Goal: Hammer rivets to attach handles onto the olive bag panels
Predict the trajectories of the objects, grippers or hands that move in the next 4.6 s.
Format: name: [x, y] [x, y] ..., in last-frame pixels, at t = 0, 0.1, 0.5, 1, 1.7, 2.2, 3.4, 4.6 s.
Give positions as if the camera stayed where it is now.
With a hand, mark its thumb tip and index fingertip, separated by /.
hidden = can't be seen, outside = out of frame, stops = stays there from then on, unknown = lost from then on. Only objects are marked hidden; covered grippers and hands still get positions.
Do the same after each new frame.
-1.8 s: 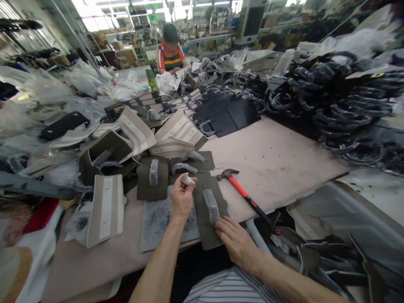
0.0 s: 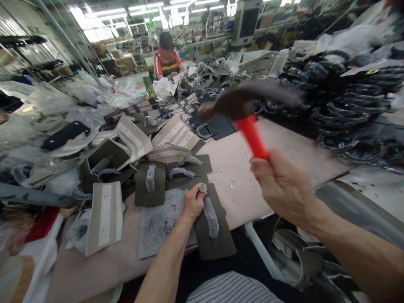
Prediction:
red-handled claw hammer: [254, 139] [299, 139] [234, 188] [242, 193] [242, 193] [242, 193] [243, 190] [314, 140]
metal rivet punch: [202, 189] [202, 190] [202, 191] [196, 184] [179, 189] [195, 185] [201, 188] [206, 193]
left hand: [204, 193]/[207, 190] [204, 194]/[207, 190] [204, 194]/[207, 190] [203, 188]/[201, 185] [187, 191]/[184, 186] [200, 187]/[197, 184] [206, 190]/[206, 188] [208, 196]/[211, 194]
right hand: [251, 172]/[252, 178] [257, 177]/[253, 180] [238, 194]/[242, 200] [210, 232]/[209, 230] [207, 200]/[211, 193] [207, 201]/[203, 195] [249, 201]/[251, 196] [276, 182]/[271, 187]

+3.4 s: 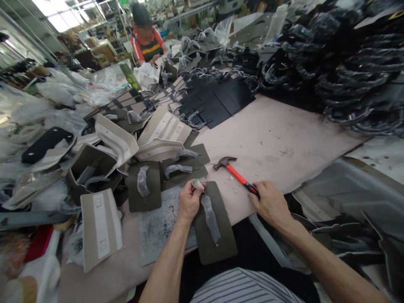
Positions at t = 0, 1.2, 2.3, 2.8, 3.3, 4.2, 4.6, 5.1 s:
red-handled claw hammer: [243, 181] [341, 117] [237, 186] stops
metal rivet punch: [197, 185] [202, 190] [188, 188] [170, 201] [170, 198] [170, 199] [165, 201] [189, 186]
olive bag panel with handle: [213, 222] [213, 222] hidden outside hidden hidden hidden hidden
olive bag panel with handle: [160, 151] [160, 151] [160, 151] [160, 151] [160, 151] [153, 144] [207, 199] [207, 214]
left hand: [202, 187]/[202, 184] [205, 193]/[209, 190] [193, 189]/[192, 187] [173, 202]/[174, 195] [172, 201]/[174, 194] [175, 200]/[174, 195] [171, 201]/[171, 197] [193, 187]/[190, 183]
right hand: [251, 192]/[253, 185] [284, 181]/[277, 184] unknown

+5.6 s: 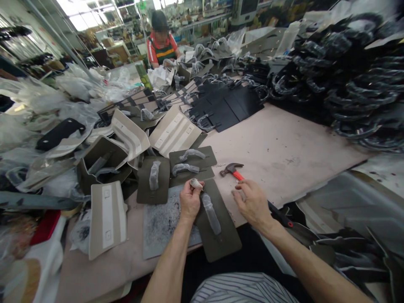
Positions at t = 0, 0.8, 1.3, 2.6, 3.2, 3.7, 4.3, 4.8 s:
red-handled claw hammer: [245, 183] [244, 166] [266, 151] [250, 194] [250, 194] [245, 191] [226, 190] [230, 187]
metal rivet punch: [196, 184] [201, 186] [202, 187] [164, 181] [190, 187] [194, 186] [198, 189] [199, 188]
left hand: [200, 185]/[200, 183] [204, 189]/[206, 186] [204, 190]/[207, 188] [174, 184]/[170, 178] [195, 187]/[193, 184] [198, 188]/[196, 184] [200, 191]/[203, 188] [201, 192]/[203, 188]
right hand: [235, 191]/[236, 190] [240, 178]/[243, 187] [249, 171]/[249, 176] [207, 205]/[209, 199] [215, 199]/[216, 193] [244, 197]/[246, 196] [228, 190]/[234, 195] [231, 194]/[236, 198]

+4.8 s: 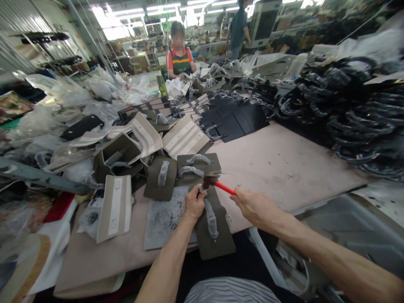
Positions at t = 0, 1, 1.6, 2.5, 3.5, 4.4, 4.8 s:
red-handled claw hammer: [231, 192] hidden hidden [239, 198] [245, 198] [240, 195] [238, 193]
metal rivet punch: [203, 190] [176, 194] [179, 194] [177, 193] [201, 186] [206, 190] [206, 190]
olive bag panel with handle: [213, 221] [231, 188] hidden hidden hidden hidden hidden
olive bag panel with handle: [161, 178] [161, 178] [156, 182] [208, 221] [214, 221] stops
left hand: [203, 194]/[206, 190] [181, 194]/[180, 190] [181, 197]/[182, 193] [182, 194]/[181, 190] [205, 187]/[206, 185] [207, 192]/[210, 189] [207, 193]/[210, 190]
right hand: [231, 198]/[236, 203] [203, 125]/[206, 128] [166, 162]/[171, 161] [205, 214]/[206, 204] [243, 201]/[245, 200] unknown

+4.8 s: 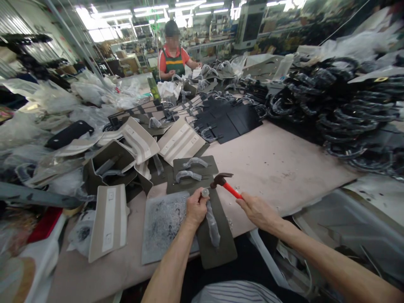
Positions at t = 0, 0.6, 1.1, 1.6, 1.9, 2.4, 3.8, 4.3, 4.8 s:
red-handled claw hammer: [238, 195] [247, 204] [247, 204] [247, 204] [247, 204] [247, 204] [254, 181] [239, 197] [245, 202]
metal rivet punch: [205, 194] [184, 186] [184, 192] [193, 191] [195, 190] [197, 190] [203, 196] [203, 197] [179, 189]
olive bag panel with handle: [215, 227] [211, 231] [215, 233] [214, 228] [215, 225] [216, 225] [214, 229] [214, 229] [187, 165]
left hand: [206, 197]/[209, 194] [188, 184]/[186, 185] [191, 193]/[188, 191] [200, 192]/[198, 189] [200, 191]/[196, 186] [201, 192]/[200, 189] [204, 198]/[207, 194] [203, 199]/[207, 196] [186, 188]/[187, 189]
right hand: [239, 200]/[242, 204] [211, 221]/[207, 219] [205, 213]/[207, 198] [204, 209]/[209, 203] [206, 216]/[206, 200] [206, 221]/[204, 214] [245, 191]/[245, 196] [241, 199]/[242, 205] unknown

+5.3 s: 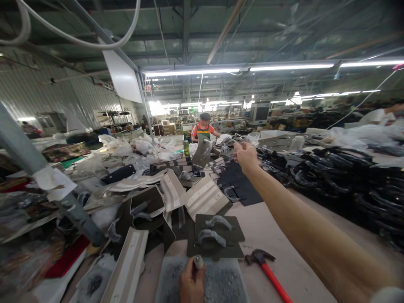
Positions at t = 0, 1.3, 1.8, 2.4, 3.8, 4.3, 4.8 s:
red-handled claw hammer: [275, 283] [275, 283] [275, 283] [275, 283] [316, 251] [276, 280] [286, 291]
metal rivet punch: [198, 263] [195, 259] [222, 257] [224, 257] [231, 266] [230, 266] [211, 246]
olive bag panel with handle: [214, 242] outside outside outside outside outside outside
left hand: [204, 261]/[202, 258] [201, 258]/[197, 254] [228, 261]/[226, 257] [229, 261]/[228, 259] [233, 272]/[236, 269] [232, 272]/[236, 269] [216, 245]/[214, 246]
right hand: [231, 145]/[230, 145] [234, 295]/[231, 271] outside/[233, 280] outside [292, 262]/[289, 268] [276, 284]/[279, 286] outside

